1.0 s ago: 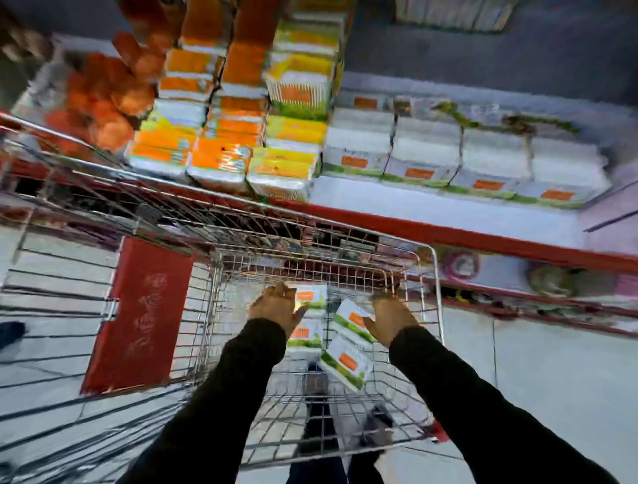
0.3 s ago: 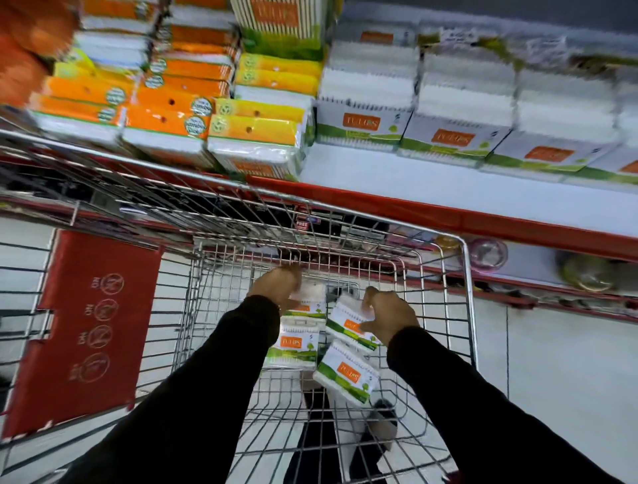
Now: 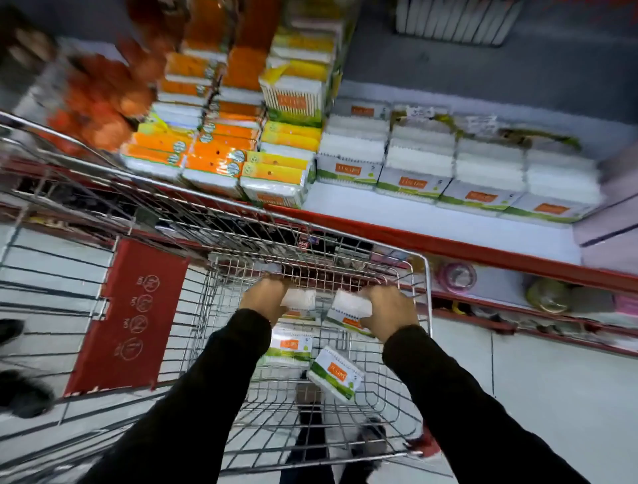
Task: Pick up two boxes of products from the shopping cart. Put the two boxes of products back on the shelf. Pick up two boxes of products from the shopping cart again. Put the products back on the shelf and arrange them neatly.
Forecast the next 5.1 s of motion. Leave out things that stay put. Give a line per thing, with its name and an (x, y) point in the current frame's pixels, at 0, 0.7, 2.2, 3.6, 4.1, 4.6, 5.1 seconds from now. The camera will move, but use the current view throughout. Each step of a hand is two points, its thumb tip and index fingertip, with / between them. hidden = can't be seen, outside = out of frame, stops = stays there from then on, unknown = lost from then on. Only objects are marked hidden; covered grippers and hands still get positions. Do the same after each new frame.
white and green Tulips box: (297, 304) (363, 184) (341, 195) stops
white and green Tulips box: (351, 311) (427, 201) (411, 209) stops
white and green Tulips box: (287, 346) (287, 346) (292, 354) (525, 223) (513, 218) (499, 208) (490, 206)
white and green Tulips box: (336, 373) (336, 373) (333, 373) (555, 233) (582, 233) (561, 224) (560, 220)
left hand: (286, 307)/(287, 286) (326, 182)/(345, 156) (283, 355)/(282, 333) (501, 196)/(506, 193) (526, 218)/(483, 199) (511, 185)/(482, 209) (449, 202)/(438, 230)
right hand: (365, 316)/(361, 302) (454, 217)/(441, 180) (344, 378)/(348, 363) (603, 244)/(576, 209) outside/(618, 219) outside/(577, 221) (559, 230)/(526, 230)

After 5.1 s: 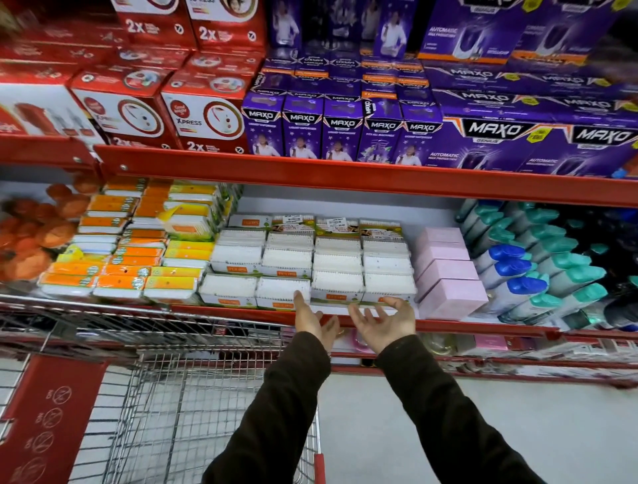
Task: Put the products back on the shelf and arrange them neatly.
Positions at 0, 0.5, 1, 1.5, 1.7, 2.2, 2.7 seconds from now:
white and green Tulips box: (228, 290) (228, 290) (228, 290) (230, 282) (231, 277) (238, 263) (241, 264)
white and green Tulips box: (282, 293) (286, 287) (286, 282) stops
left hand: (297, 290)/(306, 308) (266, 271)/(271, 286) (254, 286)/(262, 298) (212, 277)/(226, 291) (220, 270)/(228, 284) (245, 261)/(239, 241) (254, 263)/(238, 236)
right hand: (375, 299)/(366, 300) (348, 296)/(344, 295) (331, 296)/(332, 299) (296, 287)/(297, 293) (294, 284)/(296, 290) (275, 266)/(283, 246) (270, 265)/(285, 239)

